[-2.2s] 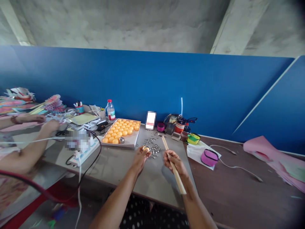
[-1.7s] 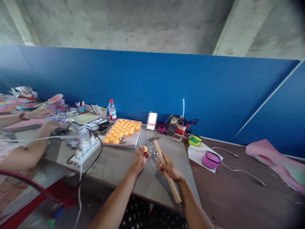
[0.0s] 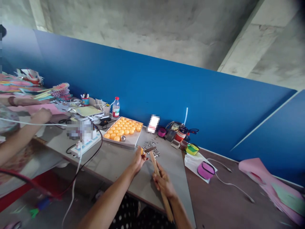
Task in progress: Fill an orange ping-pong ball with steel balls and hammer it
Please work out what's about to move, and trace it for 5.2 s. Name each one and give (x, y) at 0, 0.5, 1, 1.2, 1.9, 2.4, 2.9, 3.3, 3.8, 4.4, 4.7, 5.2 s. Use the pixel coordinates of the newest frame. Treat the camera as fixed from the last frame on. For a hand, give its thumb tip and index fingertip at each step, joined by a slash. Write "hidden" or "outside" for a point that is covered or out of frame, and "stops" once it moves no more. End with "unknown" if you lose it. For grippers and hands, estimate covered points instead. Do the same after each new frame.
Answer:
left hand: (140, 145)/(144, 152) (141, 146)/(144, 152) (143, 147)/(146, 151) (145, 148)/(148, 153) (141, 147)/(146, 152) (140, 146)/(144, 151) (139, 146)/(143, 151) (140, 146)/(144, 152) (140, 145)/(144, 152) (143, 146)/(145, 149) (142, 147)/(144, 144) (142, 146)/(145, 150)
right hand: (155, 173)/(155, 161) (158, 171)/(158, 159) (162, 171)/(160, 158) (160, 171)/(157, 159) (162, 171)/(159, 159) (157, 174)/(155, 161) (158, 173)/(157, 160) (157, 172)/(156, 160) (160, 171)/(157, 159) (159, 170)/(156, 159) (163, 170)/(159, 158) (159, 172)/(156, 160)

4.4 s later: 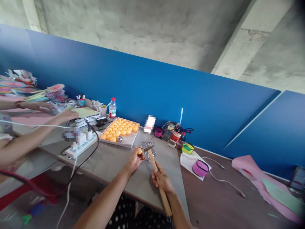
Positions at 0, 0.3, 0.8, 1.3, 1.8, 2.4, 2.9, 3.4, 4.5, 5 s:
wooden-handled hammer: (158, 177) (160, 176) (156, 178) (159, 176) (156, 178) (157, 178) (158, 177) (161, 176) (161, 176) (166, 170)
right hand: (154, 169)/(152, 159) (158, 169)/(155, 157) (154, 170)/(151, 159) (155, 169)/(153, 158) (152, 171)/(150, 160) (155, 171)/(152, 159) (155, 170)/(152, 159) (159, 168)/(156, 158) (158, 169)/(156, 158) (164, 162)/(165, 154)

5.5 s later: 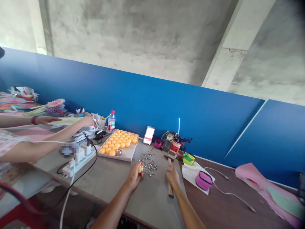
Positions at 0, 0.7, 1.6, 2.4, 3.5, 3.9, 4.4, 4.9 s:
orange ping-pong ball: (140, 169) (140, 168) (140, 167) (141, 167) (140, 168) (142, 167) (143, 164) (147, 165)
left hand: (141, 162)/(142, 166) (141, 161)/(142, 165) (139, 159)/(142, 164) (140, 158)/(142, 163) (139, 159)/(142, 164) (144, 163)/(143, 161) (143, 161)/(144, 162) (149, 169)/(147, 161)
right hand: (167, 170)/(169, 162) (167, 169)/(168, 166) (157, 176)/(155, 166) (159, 176)/(155, 171) (164, 172)/(160, 171) (160, 171)/(156, 168) (152, 173)/(149, 170) (152, 173)/(150, 170)

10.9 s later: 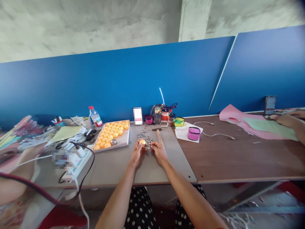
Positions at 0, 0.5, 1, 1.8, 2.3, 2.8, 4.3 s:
left hand: (143, 143)/(142, 139) (144, 144)/(144, 145) (142, 143)/(145, 146) (145, 145)/(144, 139) (144, 144)/(144, 140) (145, 145)/(145, 141) (147, 146)/(146, 142)

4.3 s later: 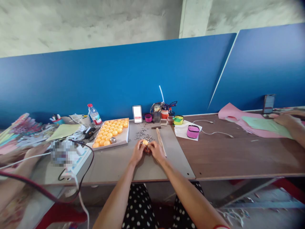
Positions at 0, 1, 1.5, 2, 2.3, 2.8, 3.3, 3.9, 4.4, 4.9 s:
orange ping-pong ball: (145, 143) (142, 141) (138, 140) stops
left hand: (146, 144)/(145, 141) (142, 141)/(143, 139) (138, 140)/(140, 141) stops

